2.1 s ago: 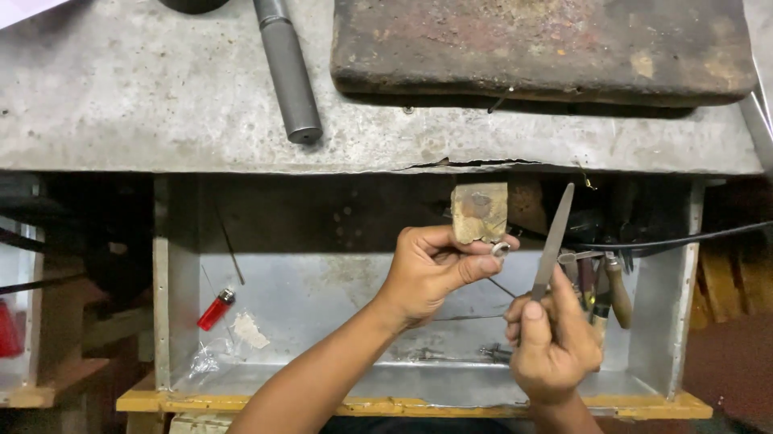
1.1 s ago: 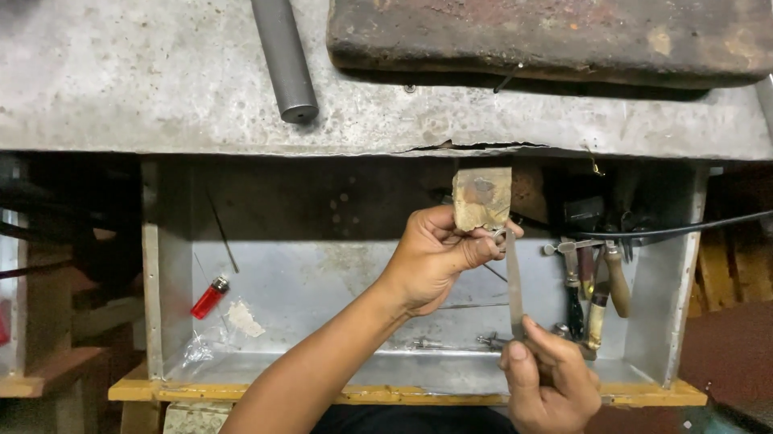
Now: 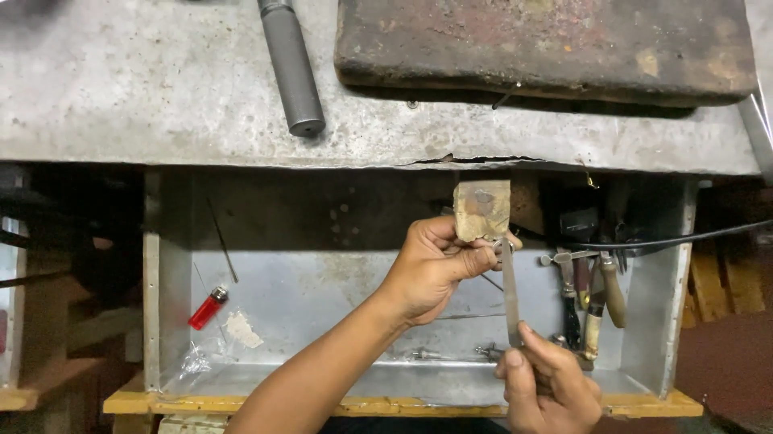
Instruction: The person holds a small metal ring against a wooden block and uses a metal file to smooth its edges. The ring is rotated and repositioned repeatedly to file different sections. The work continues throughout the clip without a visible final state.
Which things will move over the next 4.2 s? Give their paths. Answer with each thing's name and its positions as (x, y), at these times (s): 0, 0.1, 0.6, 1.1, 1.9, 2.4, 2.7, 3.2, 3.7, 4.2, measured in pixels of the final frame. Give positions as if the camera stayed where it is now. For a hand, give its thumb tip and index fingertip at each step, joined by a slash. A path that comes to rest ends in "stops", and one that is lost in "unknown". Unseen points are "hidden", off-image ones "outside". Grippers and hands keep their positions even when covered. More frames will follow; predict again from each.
flat metal file: (510, 293) (509, 289) (508, 282) (508, 267) (522, 285) (524, 279) (507, 288) (507, 277) (499, 256) (501, 255)
right hand: (514, 350)/(525, 324) (513, 343)/(523, 322) (512, 336)/(523, 317) (512, 321)/(521, 303) (521, 346)/(536, 324) (521, 337)/(536, 317) (511, 342)/(523, 324) (510, 334)/(525, 316) (501, 317)/(517, 298) (507, 317)/(522, 296)

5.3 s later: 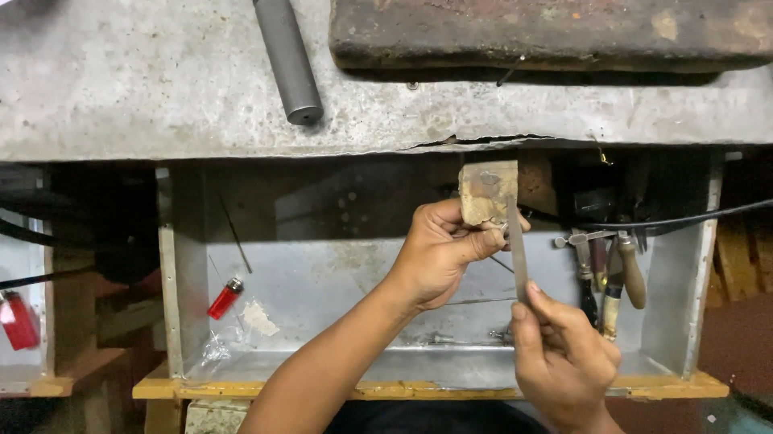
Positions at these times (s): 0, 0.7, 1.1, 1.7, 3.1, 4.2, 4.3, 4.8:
small silver ring: (506, 235) (504, 232) (508, 228) (522, 243) (521, 260) (520, 264) (520, 263) (525, 268)
flat metal file: (517, 250) (521, 258) (631, 214) (596, 221) (603, 252) (601, 258) (599, 257) (616, 256)
left hand: (504, 237)/(512, 218) (500, 237)/(504, 222) (511, 235)/(515, 218) (530, 250)/(520, 242) (523, 255)/(519, 245) (521, 253)/(519, 248) (522, 253)/(519, 247) (523, 267)/(517, 261)
right hand: (520, 306)/(535, 288) (524, 317)/(541, 298) (550, 253)/(574, 229) (525, 253)/(525, 248) (517, 268)/(522, 266) (514, 271)/(524, 268) (511, 273)/(527, 265) (524, 263)/(532, 261)

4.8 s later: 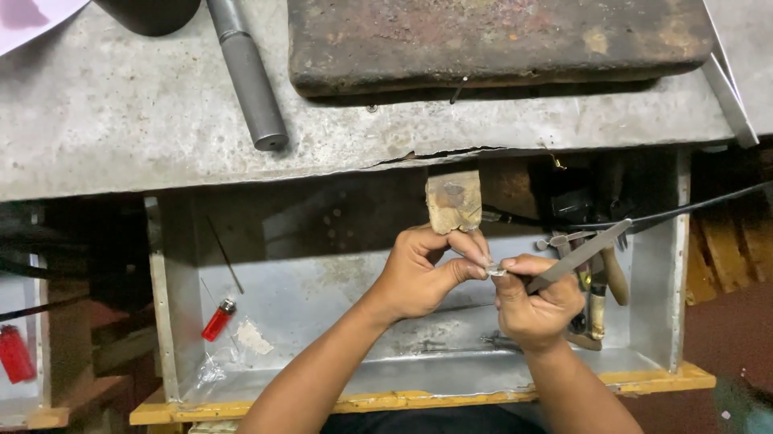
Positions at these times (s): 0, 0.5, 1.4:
flat metal file: (580, 256) (578, 249) (564, 230)
left hand: (490, 272)/(486, 266) (498, 280)/(493, 277) (497, 281)/(503, 265)

